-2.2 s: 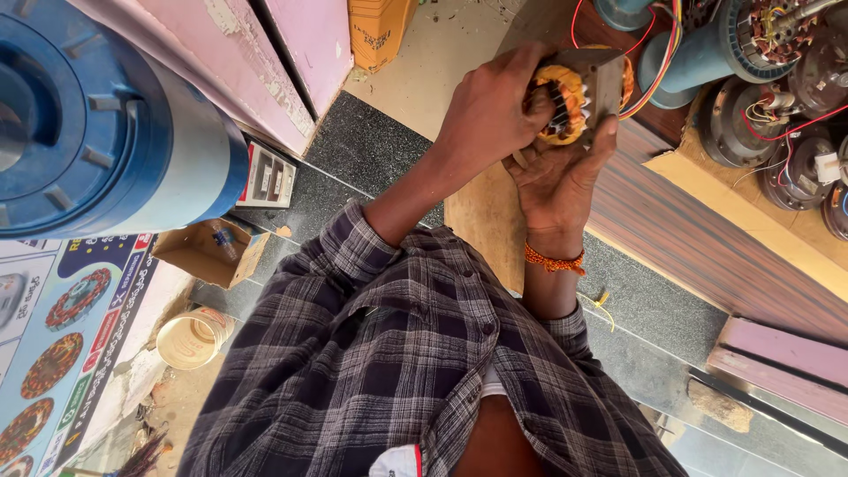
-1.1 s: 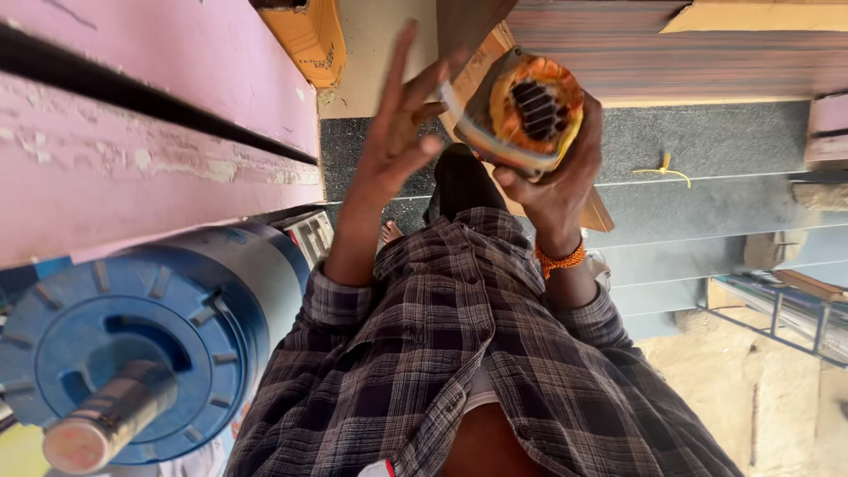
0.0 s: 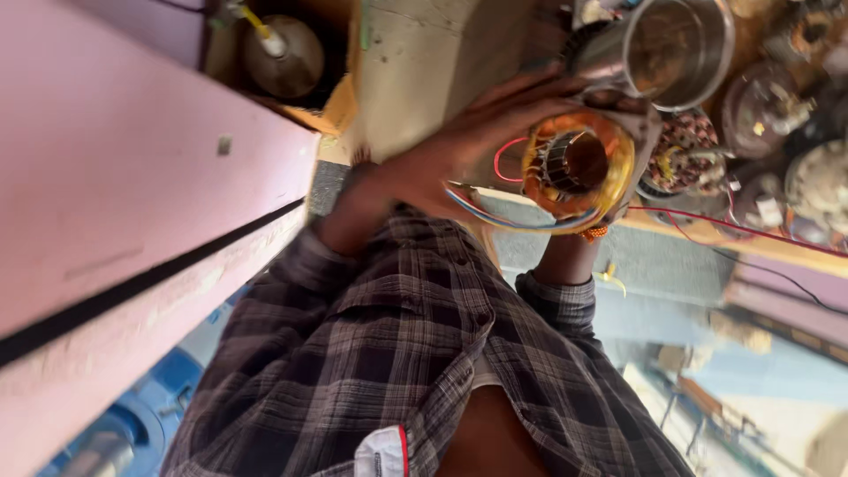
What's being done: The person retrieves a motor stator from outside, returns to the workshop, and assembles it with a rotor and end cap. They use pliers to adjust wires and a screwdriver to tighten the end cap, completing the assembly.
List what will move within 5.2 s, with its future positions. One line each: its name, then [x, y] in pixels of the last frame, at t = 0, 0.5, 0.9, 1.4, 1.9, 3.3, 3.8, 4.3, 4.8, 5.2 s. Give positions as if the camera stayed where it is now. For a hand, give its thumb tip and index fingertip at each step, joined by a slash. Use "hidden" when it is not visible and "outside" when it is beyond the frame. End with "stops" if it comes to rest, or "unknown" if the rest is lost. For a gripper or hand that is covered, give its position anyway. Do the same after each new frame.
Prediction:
copper-wound motor stator with coloured wires: [579, 162] [613, 76] [609, 55] [629, 61] [620, 59] [557, 80] [557, 93] [561, 73] [601, 59] [580, 46]
left hand: [512, 229]/[555, 109] [571, 33]/outside [572, 19]/outside [613, 28]/outside [608, 17]/outside [526, 41]/[526, 18] [510, 91]/outside [537, 128]/outside [579, 122]/outside outside
right hand: [593, 153]/[633, 82] [577, 84]/[608, 54] [545, 76]/[613, 28] [599, 90]/[647, 46] [568, 102]/[633, 47] [550, 134]/[577, 68] [613, 148]/[563, 92] [578, 125]/[567, 65] [586, 112]/[633, 75] [587, 130]/[564, 46]

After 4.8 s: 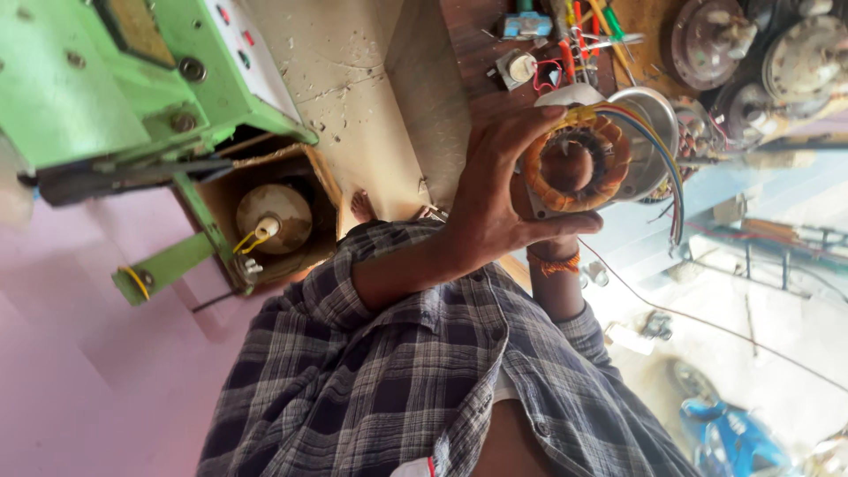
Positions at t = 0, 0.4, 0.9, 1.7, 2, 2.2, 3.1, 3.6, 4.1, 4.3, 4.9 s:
copper-wound motor stator with coloured wires: [574, 162] [545, 145] [521, 90] outside outside outside outside outside outside outside outside
left hand: [587, 236]/[547, 110] [529, 135]/[536, 60] [490, 23]/outside outside outside outside outside outside outside outside outside
right hand: [578, 193]/[596, 123] [584, 194]/[521, 120] [576, 100]/[504, 55] outside outside outside outside outside outside outside outside

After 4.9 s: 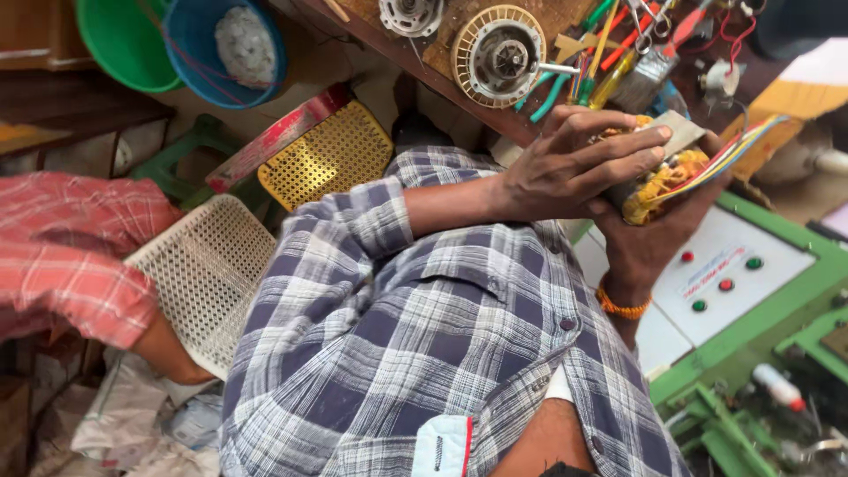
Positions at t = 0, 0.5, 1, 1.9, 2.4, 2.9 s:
copper-wound motor stator with coloured wires: [652, 166] [594, 139] [539, 103] [511, 66] [498, 59] [498, 66]
round slotted motor end cap with rotor: [500, 56] [510, 70] [507, 68] [498, 53] [489, 53] [488, 57]
left hand: [626, 200]/[658, 157] [484, 127]/[495, 34] [496, 107]/[499, 19] [475, 104]/[470, 17] [470, 101]/[460, 12] [479, 109]/[468, 3]
right hand: [585, 199]/[700, 151] [547, 163]/[643, 121] [520, 132]/[557, 60] [487, 111]/[523, 29] [469, 103]/[502, 24] [475, 105]/[506, 28]

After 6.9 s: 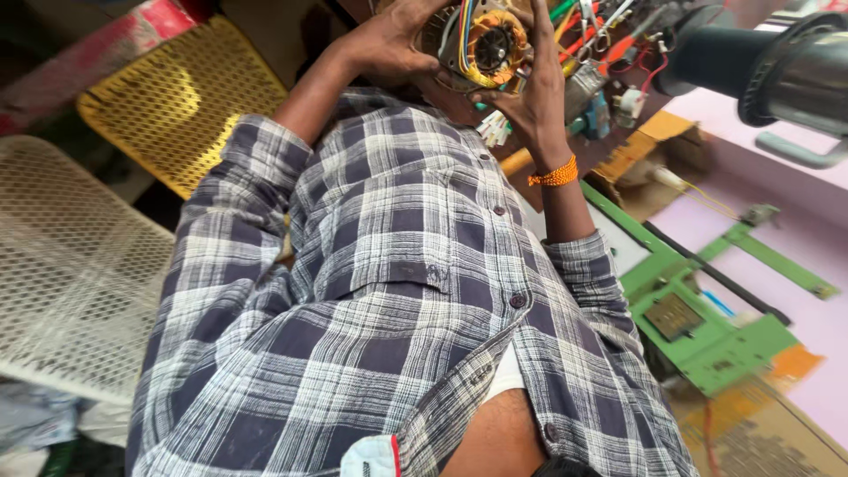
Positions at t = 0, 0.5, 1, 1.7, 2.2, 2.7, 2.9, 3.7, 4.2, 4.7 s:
copper-wound motor stator with coloured wires: [488, 46] [493, 28] [534, 18] [572, 22] [563, 26] [546, 55] [546, 55] [506, 37] [519, 38] [519, 38]
round slotted motor end cap with rotor: hidden hidden [519, 38] hidden hidden [517, 56] [508, 61] [472, 50] [481, 46] [481, 46]
right hand: [467, 97]/outside [478, 85]/outside [549, 59]/outside [574, 65]/outside [555, 69]/outside [561, 113]/[612, 66] [589, 120]/[592, 109] [543, 88]/[548, 73] [550, 40]/[556, 38] [533, 51]/[554, 40]

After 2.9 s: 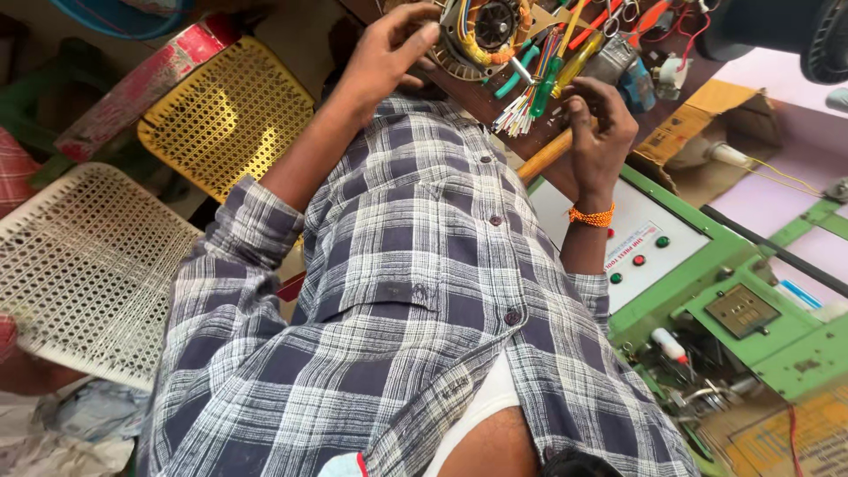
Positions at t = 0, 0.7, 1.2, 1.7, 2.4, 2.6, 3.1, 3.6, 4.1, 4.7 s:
copper-wound motor stator with coloured wires: [488, 25] [460, 9] [472, 7] [472, 7] [474, 8] [462, 11] stops
round slotted motor end cap with rotor: [472, 37] [434, 31] [440, 24] [440, 24] [443, 25] [435, 28] [432, 34] [449, 34] [443, 35] [440, 41]
left hand: [431, 33]/[435, 14] outside [359, 5]/[374, 8] [399, 8]/outside [440, 38]/outside [456, 53]/outside [464, 62]/outside [466, 60]/outside [465, 60]/outside [472, 72]/outside
right hand: [572, 94]/[576, 81] [507, 62]/[510, 44] [506, 5]/[512, 1] [490, 20]/[512, 4] [518, 12]/outside [499, 22]/[497, 8] [493, 10]/[505, 3] [493, 22]/[518, 15] [488, 22]/[514, 16] [482, 28]/[505, 4]

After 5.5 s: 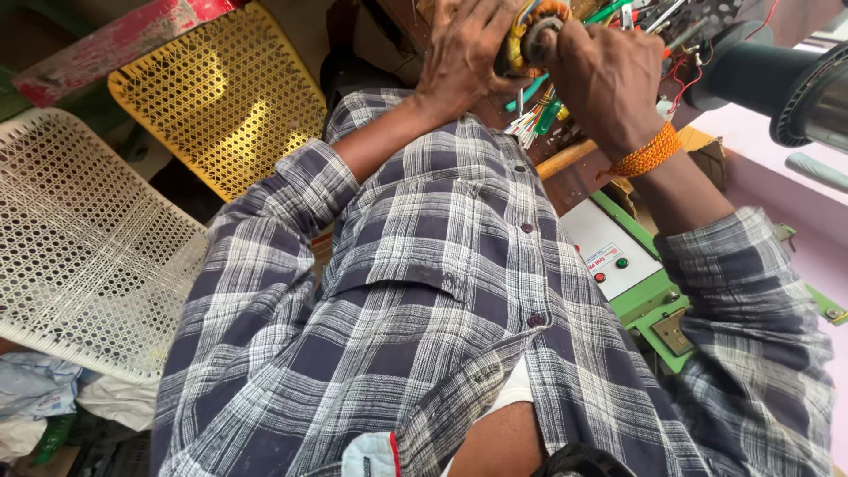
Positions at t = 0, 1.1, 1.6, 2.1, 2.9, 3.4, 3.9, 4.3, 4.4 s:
left hand: [531, 84]/outside [532, 68]/outside [536, 85]/outside [456, 39]/outside [462, 27]/[464, 10] [484, 17]/[487, 7] [447, 23]/[448, 15] outside [398, 1]/outside
right hand: [551, 37]/[578, 60] [539, 25]/[565, 40] [535, 44]/[567, 55] [594, 70]/[606, 56] [585, 122]/[585, 119] [561, 141]/[559, 140] [563, 77]/[577, 61] [562, 42]/[565, 39] [555, 42]/[565, 39]

